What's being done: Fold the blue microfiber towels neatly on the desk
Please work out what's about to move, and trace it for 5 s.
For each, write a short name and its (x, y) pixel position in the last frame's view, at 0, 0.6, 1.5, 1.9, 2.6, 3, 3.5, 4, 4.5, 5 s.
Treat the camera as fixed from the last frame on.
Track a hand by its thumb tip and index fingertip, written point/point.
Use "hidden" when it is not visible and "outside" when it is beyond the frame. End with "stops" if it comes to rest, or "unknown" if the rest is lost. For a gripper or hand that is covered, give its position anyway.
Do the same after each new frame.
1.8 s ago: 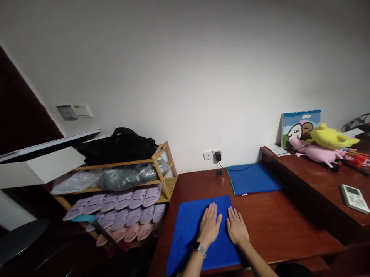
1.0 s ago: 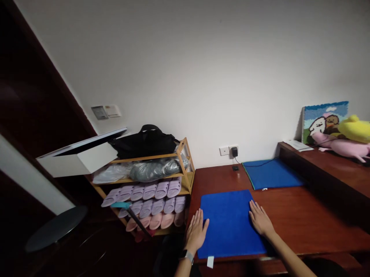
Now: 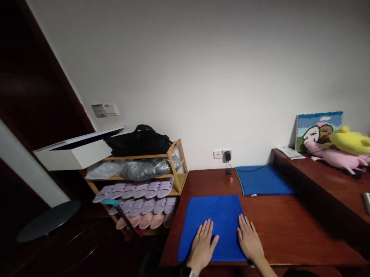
left hand: (217, 237)/(213, 221) (193, 232)/(191, 218) (206, 245)/(205, 226) (194, 239)/(193, 223) (243, 223)/(237, 213) (200, 218)/(194, 210) (196, 219)/(191, 210) (240, 214)/(237, 205) (197, 210)/(193, 203) (197, 211)/(193, 203)
right hand: (238, 228)/(238, 216) (239, 236)/(239, 224) (241, 244)/(240, 229) (241, 237)/(242, 225) (239, 230)/(236, 217) (237, 226)/(239, 215) (236, 212)/(236, 203) (238, 217)/(235, 205) (236, 213)/(237, 204) (233, 204)/(234, 196)

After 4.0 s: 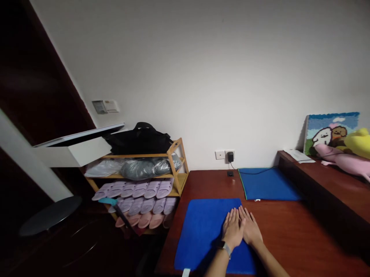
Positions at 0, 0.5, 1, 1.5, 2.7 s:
left hand: (243, 220)/(239, 209) (197, 213)/(192, 205) (196, 214)/(193, 205) (237, 210)/(235, 201) (206, 227)/(202, 213)
right hand: (240, 222)/(237, 209) (238, 218)/(239, 208) (235, 208)/(236, 200) stops

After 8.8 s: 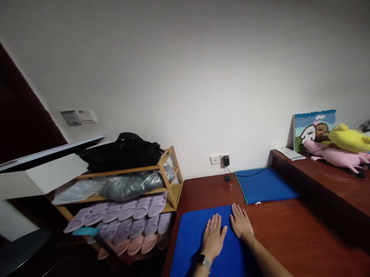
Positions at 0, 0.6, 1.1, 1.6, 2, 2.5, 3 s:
left hand: (224, 226)/(221, 214) (189, 232)/(185, 220) (196, 228)/(192, 216) (202, 244)/(197, 231) (189, 246)/(184, 233) (197, 243)/(194, 228) (203, 235)/(202, 222)
right hand: (232, 215)/(232, 205) (232, 218)/(233, 208) (234, 234)/(235, 220) (235, 235)/(236, 221) (236, 238)/(237, 224) (239, 257)/(239, 237) (231, 253)/(229, 236)

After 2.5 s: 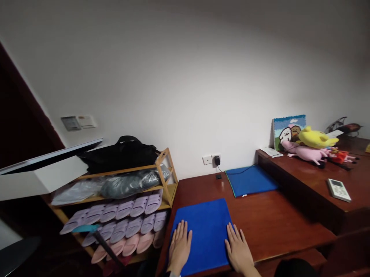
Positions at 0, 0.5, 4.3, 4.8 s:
royal blue microfiber towel: (202, 235) (202, 235) (274, 267) (261, 178)
left hand: (190, 233)/(187, 221) (195, 226)/(195, 215) (209, 245)/(210, 249) (228, 171)/(229, 173)
right hand: (226, 239)/(227, 225) (220, 238)/(219, 225) (330, 237)/(317, 228) (290, 160)/(287, 161)

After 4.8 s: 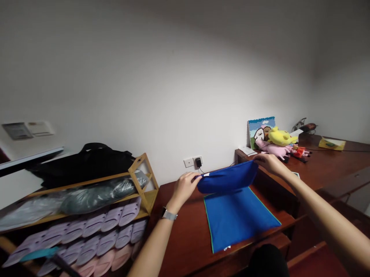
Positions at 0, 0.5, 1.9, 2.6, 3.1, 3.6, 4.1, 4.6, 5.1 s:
royal blue microfiber towel: (228, 179) (237, 213) (206, 225) stops
left hand: (200, 175)/(201, 176) (220, 240)/(223, 243) (217, 228)/(216, 216) (212, 230)/(212, 217) (209, 239)/(205, 226) (190, 256)/(183, 239) (225, 228)/(219, 217) (185, 255)/(180, 240) (222, 213)/(218, 204)
right hand: (255, 160)/(253, 161) (271, 222)/(269, 224) (243, 217)/(242, 208) (227, 223)/(228, 212) (231, 223)/(229, 213) (233, 231)/(233, 219) (232, 230)/(232, 219) (226, 210)/(225, 203) (226, 210)/(226, 203)

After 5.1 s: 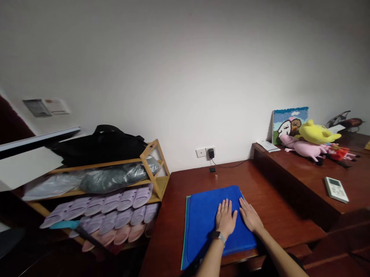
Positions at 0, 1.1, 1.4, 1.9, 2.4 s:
left hand: (236, 211)/(232, 200) (205, 203)/(201, 194) (218, 197)/(213, 189) (196, 199)/(191, 194) (195, 198)/(191, 192)
right hand: (240, 208)/(239, 199) (234, 193)/(234, 187) stops

